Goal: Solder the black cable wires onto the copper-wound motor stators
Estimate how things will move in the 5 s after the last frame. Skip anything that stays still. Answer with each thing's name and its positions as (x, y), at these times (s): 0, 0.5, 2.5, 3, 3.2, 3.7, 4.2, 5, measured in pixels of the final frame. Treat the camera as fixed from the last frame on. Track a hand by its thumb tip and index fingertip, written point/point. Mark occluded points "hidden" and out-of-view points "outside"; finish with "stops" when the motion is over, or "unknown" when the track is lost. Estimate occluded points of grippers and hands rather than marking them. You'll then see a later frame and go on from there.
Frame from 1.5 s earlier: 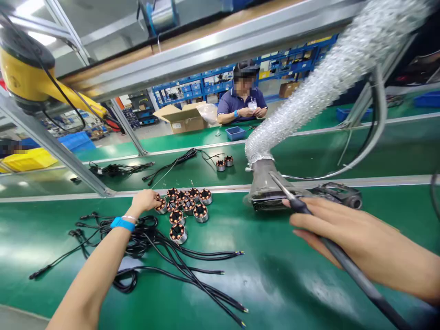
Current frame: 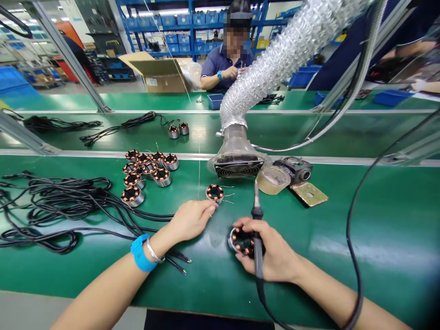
soldering iron: (258, 240) (254, 240) hidden hidden hidden (255, 237) (277, 238) (252, 234)
copper-wound motor stator: (241, 240) (236, 239) hidden hidden hidden (241, 234) (249, 235) (241, 230)
black cable: hidden hidden outside (128, 237) (83, 260) (77, 270) (179, 226) (176, 224)
thin silver solder wire: (189, 101) (186, 125) (160, 88) (156, 124) (158, 120) (123, 149) (194, 110) (161, 112)
left hand: (215, 209)/(220, 210) (225, 226)/(217, 234) (30, 168)/(34, 171) (166, 227)/(164, 224) (134, 249)/(129, 246) (93, 265)/(89, 275) (211, 230)/(211, 234) (217, 210)/(213, 221)

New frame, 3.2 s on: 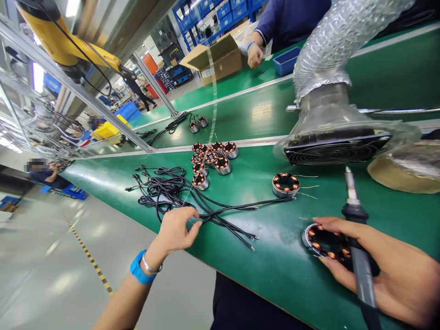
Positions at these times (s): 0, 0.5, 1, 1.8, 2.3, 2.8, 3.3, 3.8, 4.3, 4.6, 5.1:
soldering iron: hidden (359, 247) (414, 261) (351, 241) (332, 243) (345, 234) (346, 232) (351, 234) outside outside outside
copper-wound motor stator: hidden (329, 237) (344, 241) (329, 232) (327, 232) (325, 233) (327, 231) (331, 229) (337, 230) stops
black cable: (175, 220) (174, 225) (241, 211) (238, 209) (227, 219) (222, 217) (222, 214) (223, 211) stops
thin silver solder wire: (214, 110) (190, 143) (252, 86) (217, 101) (232, 98) (223, 106) (223, 108) (224, 106) (225, 109) (226, 114) (226, 114)
left hand: (204, 222)/(201, 219) (181, 224)/(180, 230) (280, 222)/(280, 226) (288, 202)/(283, 213) (295, 217)/(288, 228) (300, 222)/(286, 229) (300, 223)/(286, 229) (301, 211)/(286, 217) (295, 207)/(287, 214) stops

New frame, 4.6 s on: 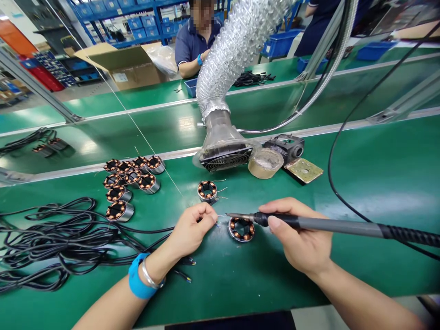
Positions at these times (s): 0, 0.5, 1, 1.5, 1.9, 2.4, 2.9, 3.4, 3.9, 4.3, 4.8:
soldering iron: (306, 223) (301, 234) (297, 257) (298, 255) (265, 231) (251, 237) (252, 231) (298, 243) (311, 244) (310, 255) (307, 273)
thin silver solder wire: (139, 130) (139, 131) (140, 130) (140, 130) (138, 129) (136, 128) (133, 128) (127, 125) (134, 133) stops
left hand: (218, 214)/(213, 223) (218, 216)/(213, 224) (218, 215)/(213, 224) (218, 216)/(214, 224) (221, 218)/(214, 229) (223, 222)/(215, 232) (223, 217)/(212, 228) (220, 218)/(209, 227) (220, 220)/(212, 228) stops
right hand: (270, 215)/(263, 212) (264, 225)/(259, 220) (268, 244)/(256, 235) (269, 244)/(258, 232) (246, 222)/(234, 211) (237, 227)/(225, 222) (235, 222)/(226, 214) (262, 226)/(254, 204) (278, 236)/(269, 228) (279, 246)/(268, 235) (278, 261)/(263, 248)

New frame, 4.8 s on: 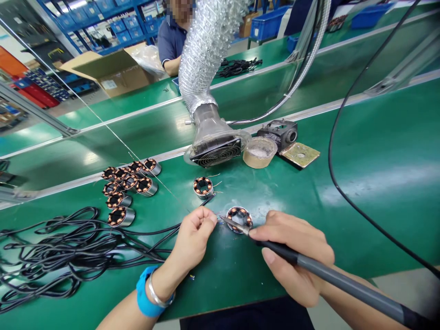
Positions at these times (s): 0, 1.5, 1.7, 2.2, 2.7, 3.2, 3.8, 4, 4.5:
soldering iron: (297, 259) (247, 239) (245, 237) (261, 229) (249, 234) (319, 247) (315, 240) (313, 245) (319, 263)
copper-wound motor stator: (239, 220) (234, 230) (234, 228) (237, 222) (235, 222) (239, 220) stops
thin silver solder wire: (120, 139) (120, 137) (121, 136) (120, 136) (123, 136) (126, 137) (130, 139) stops
left hand: (216, 216)/(212, 225) (218, 221)/(215, 232) (219, 222)/(217, 234) (223, 220)/(215, 232) stops
right hand: (270, 250)/(254, 239) (235, 230)/(222, 225) (232, 228)/(220, 224) (240, 234)/(234, 220) (234, 224)/(224, 216) (280, 235)/(271, 214) (281, 235)/(271, 224) (279, 241)/(268, 228) (288, 253)/(274, 237)

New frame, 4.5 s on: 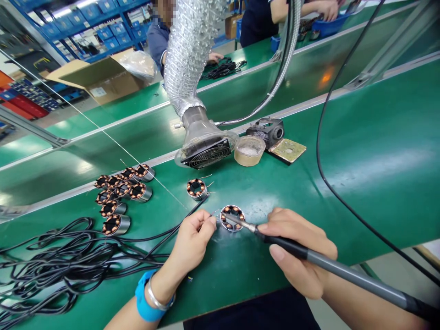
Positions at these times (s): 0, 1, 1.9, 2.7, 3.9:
soldering iron: (302, 253) (316, 214) (242, 226) (229, 228) (245, 223)
copper-wound motor stator: (232, 218) (232, 218) (229, 223) (223, 225) (256, 291)
copper-wound motor stator: (197, 189) (197, 189) (197, 189) (197, 189) (231, 216)
black cable: (158, 256) (153, 261) (144, 261) (150, 259) outside
thin silver solder wire: (120, 146) (117, 145) (108, 141) (132, 142) (141, 150)
left hand: (216, 216)/(207, 230) (217, 219)/(209, 233) (212, 223)/(212, 230) (212, 241)/(217, 236) (204, 218)/(206, 223)
right hand: (275, 247)/(261, 233) (281, 204)/(276, 187) (227, 223)/(217, 221) (221, 223)/(209, 220) (238, 230)/(220, 215)

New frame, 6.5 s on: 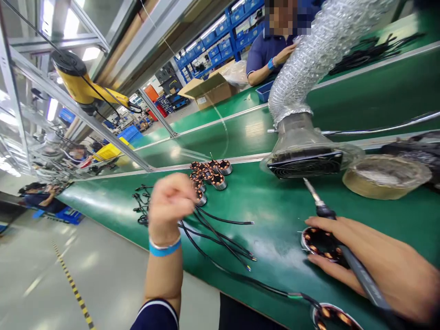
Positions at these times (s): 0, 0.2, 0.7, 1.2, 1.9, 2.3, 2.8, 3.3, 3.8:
soldering iron: hidden (374, 250) (368, 260) (357, 256) (343, 260) (350, 249) (335, 254) (327, 240) (343, 240)
copper-wound motor stator: hidden (319, 242) (339, 245) (329, 244) (318, 245) (315, 237) (313, 241) (313, 238) (318, 234)
black cable: (182, 206) (242, 227) (246, 221) (247, 218) (242, 218) (240, 218) (237, 216) stops
thin silver solder wire: (225, 128) (227, 153) (223, 136) (224, 130) (227, 126) (220, 140) (221, 132) (223, 140) (222, 143)
left hand: (191, 212)/(187, 208) (267, 237)/(255, 234) (293, 228)/(286, 249) (291, 229)/(287, 247) (289, 224)/(280, 236) (295, 232)/(286, 241) (292, 228)/(282, 238) (279, 217)/(274, 225) (281, 216)/(275, 224)

